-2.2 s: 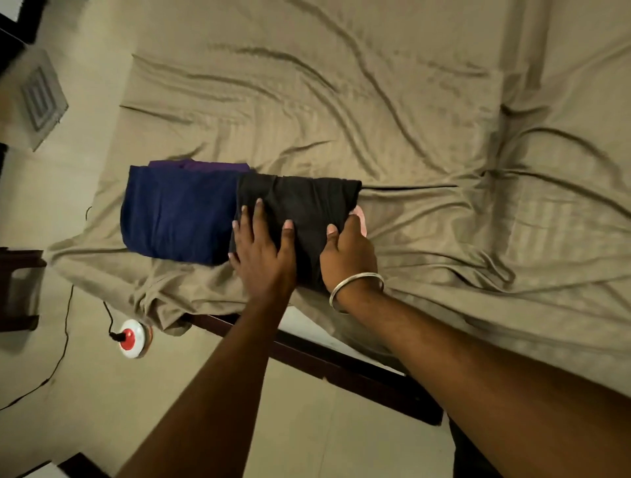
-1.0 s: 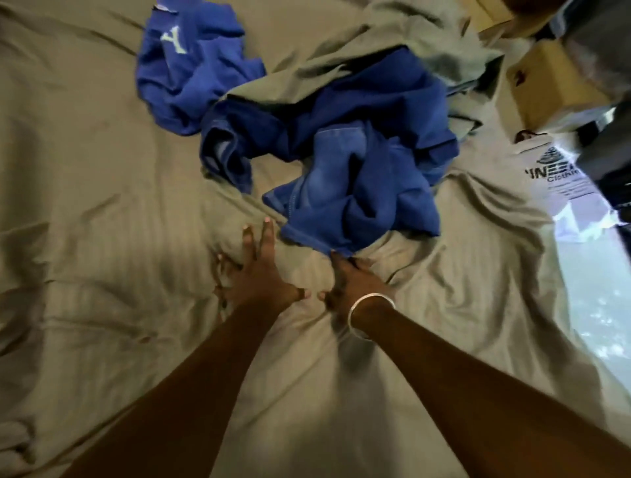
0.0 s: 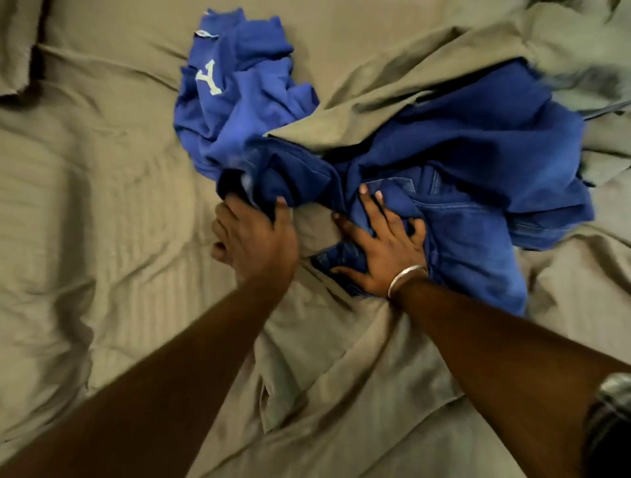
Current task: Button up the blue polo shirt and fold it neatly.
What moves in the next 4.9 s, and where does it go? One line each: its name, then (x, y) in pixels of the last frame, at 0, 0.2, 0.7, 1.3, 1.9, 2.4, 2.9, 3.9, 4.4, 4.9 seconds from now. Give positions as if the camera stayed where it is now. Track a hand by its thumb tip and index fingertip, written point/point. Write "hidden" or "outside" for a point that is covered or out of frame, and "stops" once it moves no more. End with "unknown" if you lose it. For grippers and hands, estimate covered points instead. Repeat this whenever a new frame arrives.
blue NY polo shirt: (242, 94) (242, 94) (249, 69) (301, 244) hidden hidden hidden hidden hidden hidden
left hand: (279, 196)/(232, 197) (249, 111)/(188, 130) (227, 88)/(213, 98) unknown
right hand: (333, 265)/(341, 212) (335, 265)/(343, 213) (337, 263)/(343, 215) (342, 291)/(338, 273) unknown

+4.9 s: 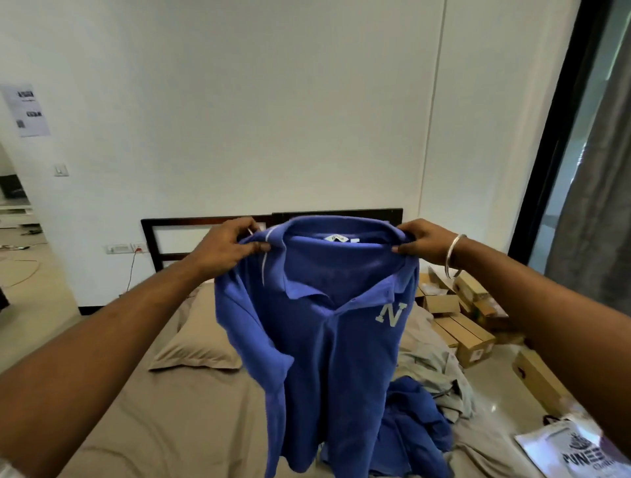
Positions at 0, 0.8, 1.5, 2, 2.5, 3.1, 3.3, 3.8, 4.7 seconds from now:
blue NY polo shirt: (325, 340) (315, 348) (329, 389) outside outside outside outside outside outside
left hand: (267, 246)/(258, 243) (214, 261)/(225, 259) (206, 287)/(214, 278) outside/(245, 467) (270, 477)/(265, 477) (282, 459)/(283, 452) outside outside outside
right hand: (392, 251)/(387, 248) (406, 234)/(404, 243) (423, 271)/(417, 284) (486, 461)/(466, 471) (383, 461)/(390, 476) (370, 452)/(373, 443) outside outside outside

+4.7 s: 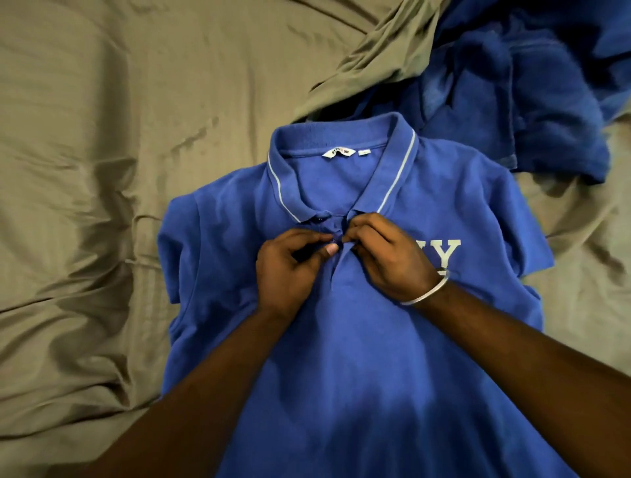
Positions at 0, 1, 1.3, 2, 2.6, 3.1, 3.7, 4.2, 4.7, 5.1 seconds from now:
blue NY polo shirt: (360, 320) (357, 320) (358, 320) (356, 322) (352, 314) (358, 306) (363, 301) (362, 303) stops
left hand: (333, 245)/(331, 235) (336, 251)/(335, 237) (335, 248)/(339, 238) (329, 241)/(327, 241) (333, 205)/(322, 202) (324, 211)/(316, 224) (324, 212)/(324, 216) (320, 203)/(318, 217) (320, 208)/(320, 214) (329, 210)/(319, 220)
right hand: (355, 231)/(347, 232) (344, 238)/(342, 229) (346, 235)/(343, 230) (352, 238)/(345, 224) (366, 231)/(365, 207) (360, 223)/(349, 202) (347, 195)/(339, 196) (340, 205)/(326, 216) (326, 200)/(321, 204) (330, 201)/(323, 201)

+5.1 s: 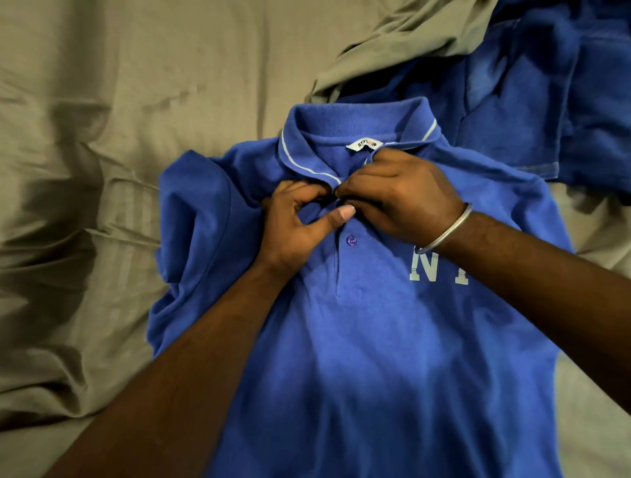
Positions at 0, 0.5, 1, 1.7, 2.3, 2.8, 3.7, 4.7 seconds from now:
blue NY polo shirt: (370, 315) (368, 313) (365, 309) (369, 312) (374, 316) (384, 330) (398, 326) (402, 338)
left hand: (346, 201)/(330, 210) (343, 196)/(333, 206) (338, 197)/(337, 191) (322, 194)/(316, 205) (245, 87)/(244, 91) (388, 208)/(379, 172) (412, 289)/(390, 203) (422, 291)/(388, 208)
right hand: (348, 190)/(339, 189) (361, 196)/(350, 186) (360, 192)/(359, 169) (387, 180)/(391, 153) (495, 101)/(497, 107) (524, 250)/(540, 241) outside outside

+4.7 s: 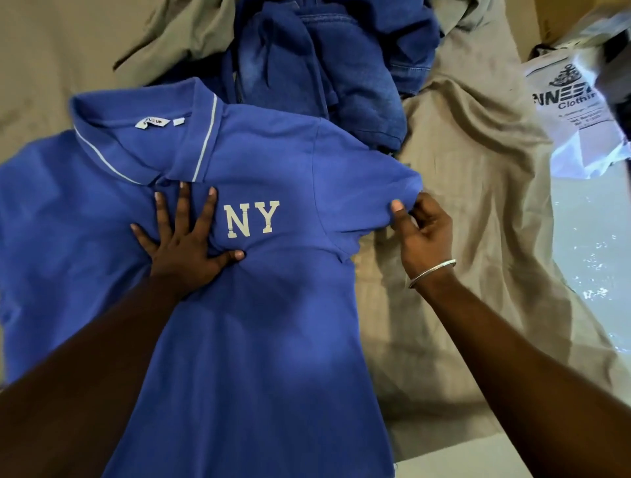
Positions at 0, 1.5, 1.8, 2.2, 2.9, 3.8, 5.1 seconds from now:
blue NY polo shirt: (217, 291) (205, 294) (197, 296) (205, 291) (187, 292) (192, 321) (291, 275)
left hand: (247, 251)/(211, 190) (246, 249)/(213, 191) (176, 233)/(163, 194) (6, 224)/outside outside outside (331, 185)/(346, 165)
right hand: (392, 203)/(395, 203) (345, 203)/(370, 203) (200, 262)/(219, 231) (194, 271)/(212, 231) (199, 268)/(215, 228) (190, 275)/(207, 230) (380, 198)/(393, 196)

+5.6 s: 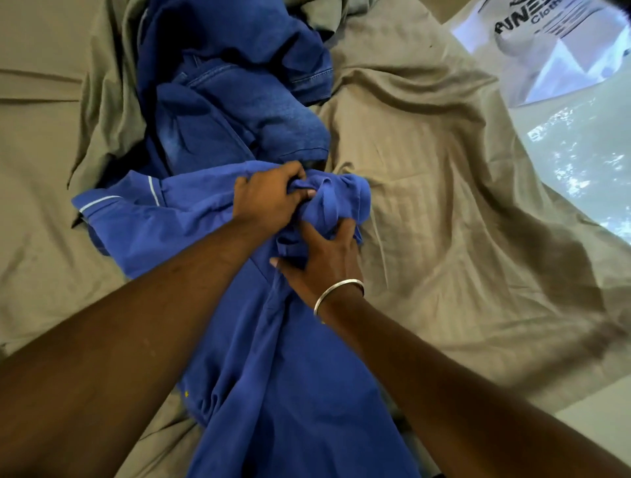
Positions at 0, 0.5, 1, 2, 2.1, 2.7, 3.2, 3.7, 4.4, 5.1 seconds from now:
blue NY polo shirt: (266, 310) (266, 311) (269, 312) (283, 319) (285, 323) (265, 326) (264, 346) (278, 341) (301, 349) (284, 313)
left hand: (304, 187)/(300, 187) (325, 173)/(319, 172) (346, 189)/(347, 169) (337, 180)/(336, 159) (295, 214)/(293, 199) outside outside outside outside (292, 389)/(221, 328)
right hand: (275, 258)/(293, 229) (326, 236)/(350, 232) (355, 243)/(356, 243) (362, 254)/(390, 249) (342, 293)/(362, 295) (238, 474)/(261, 464) outside outside/(423, 471) outside/(450, 454) (357, 305)/(371, 295)

